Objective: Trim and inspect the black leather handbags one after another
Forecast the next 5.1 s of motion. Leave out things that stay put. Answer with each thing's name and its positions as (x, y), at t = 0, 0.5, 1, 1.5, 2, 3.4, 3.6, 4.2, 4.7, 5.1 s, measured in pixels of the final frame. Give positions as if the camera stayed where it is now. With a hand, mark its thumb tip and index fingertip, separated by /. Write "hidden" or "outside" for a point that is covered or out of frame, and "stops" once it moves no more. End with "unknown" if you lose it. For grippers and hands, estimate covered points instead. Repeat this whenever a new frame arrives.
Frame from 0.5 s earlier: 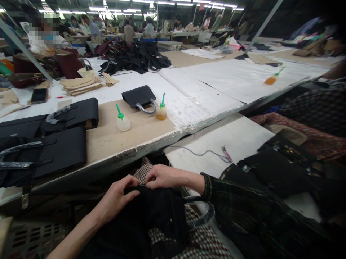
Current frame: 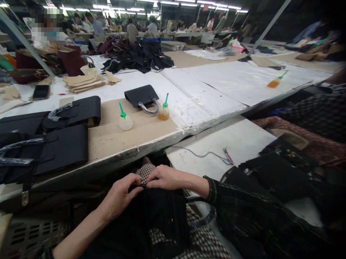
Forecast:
black leather handbag with gold hardware: (150, 219) (151, 219) (153, 221) (149, 224) (148, 224) (153, 213) (153, 213) (155, 212) (154, 219) (153, 232)
left hand: (142, 188)/(142, 186) (143, 190)/(144, 189) (146, 192)/(144, 194) (143, 193)/(138, 198) (143, 190)/(136, 196) (143, 184)/(137, 191) (144, 183)/(140, 189) (147, 183)/(144, 187) (144, 188)/(140, 190) (129, 207)/(132, 196)
right hand: (149, 186)/(154, 190) (149, 186)/(159, 186) (150, 184)/(159, 186) (143, 185)/(152, 191) (145, 198)/(154, 195) (166, 194)/(167, 188) (168, 183)/(171, 188) (171, 182)/(173, 188) (164, 187)/(159, 185) (175, 193)/(170, 193)

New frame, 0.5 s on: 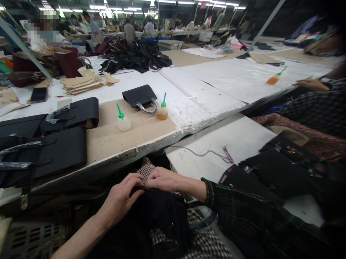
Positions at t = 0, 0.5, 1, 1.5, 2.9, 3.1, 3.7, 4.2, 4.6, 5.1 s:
black leather handbag with gold hardware: (150, 219) (152, 222) (148, 225) (147, 225) (152, 214) (152, 214) (154, 212) (153, 220) (152, 233) (154, 231)
left hand: (142, 191)/(143, 190) (144, 193)/(142, 195) (141, 194)/(137, 199) (142, 191)/(135, 198) (142, 184)/(136, 192) (143, 184)/(139, 190) (146, 184)/(143, 188) (143, 188)/(139, 191) (128, 208)/(131, 197) (132, 211)/(143, 195)
right hand: (147, 187)/(157, 187) (149, 185)/(158, 187) (142, 186)/(151, 192) (144, 199)/(153, 196) (165, 195)/(166, 188) (167, 183)/(170, 188) (170, 182)/(172, 188) (163, 187)/(158, 186) (173, 194)/(168, 193) (146, 198)/(139, 194)

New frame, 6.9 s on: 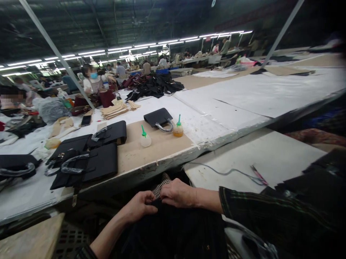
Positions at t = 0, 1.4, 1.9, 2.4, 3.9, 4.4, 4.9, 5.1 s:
left hand: (157, 212)/(156, 205) (160, 203)/(161, 203) (163, 201)/(155, 198) (159, 212)/(160, 203) (160, 206)/(160, 203) (158, 204)/(160, 201) (159, 203)/(157, 201) (159, 204)/(157, 199)
right hand: (164, 202)/(163, 200) (168, 199)/(166, 201) (167, 201)/(165, 193) (163, 209)/(160, 206) (168, 203)/(164, 205) (168, 203)/(162, 203) (169, 202)/(165, 202) (168, 200)/(162, 196)

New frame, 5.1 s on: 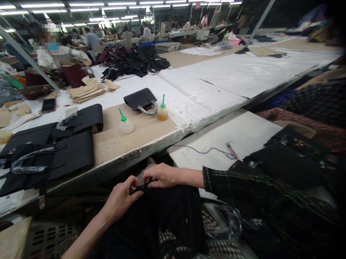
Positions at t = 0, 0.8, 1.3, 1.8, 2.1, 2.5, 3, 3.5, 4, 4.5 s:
left hand: (141, 192)/(139, 188) (139, 191)/(136, 189) (140, 193)/(141, 193) (139, 193)/(144, 195) (137, 194)/(144, 197) (135, 194)/(137, 200) (132, 195)/(130, 195) (137, 194)/(138, 188) (142, 190)/(143, 191) (143, 192)/(139, 193)
right hand: (150, 187)/(144, 183) (147, 189)/(147, 190) (148, 189)/(148, 191) (149, 188)/(144, 189) (149, 188)/(143, 190) (147, 191)/(141, 190) (146, 192)/(138, 190) (146, 193)/(141, 187) (146, 191)/(144, 188) (144, 190)/(144, 190)

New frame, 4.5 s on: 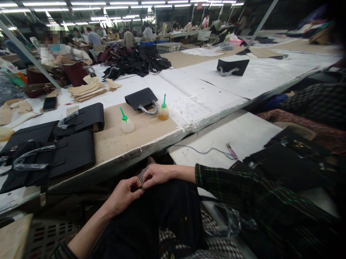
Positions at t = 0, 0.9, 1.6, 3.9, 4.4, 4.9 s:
black leather handbag with gold hardware: (154, 217) (153, 220) (155, 220) (138, 203) (137, 208) (139, 224)
left hand: (144, 190)/(140, 191) (141, 189)/(136, 197) (140, 194)/(140, 196) (137, 195)/(138, 194) (142, 201)/(142, 194) (115, 218)/(120, 207)

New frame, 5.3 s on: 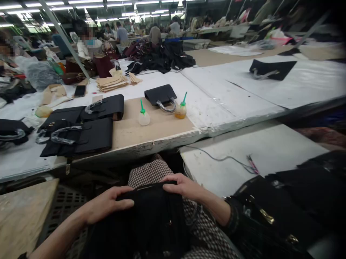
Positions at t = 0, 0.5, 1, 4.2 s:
black leather handbag with gold hardware: (141, 222) (143, 223) (147, 223) (133, 226)
left hand: (134, 202)/(140, 197) (140, 198)/(141, 204) (142, 198)/(149, 196) (102, 218)/(102, 201)

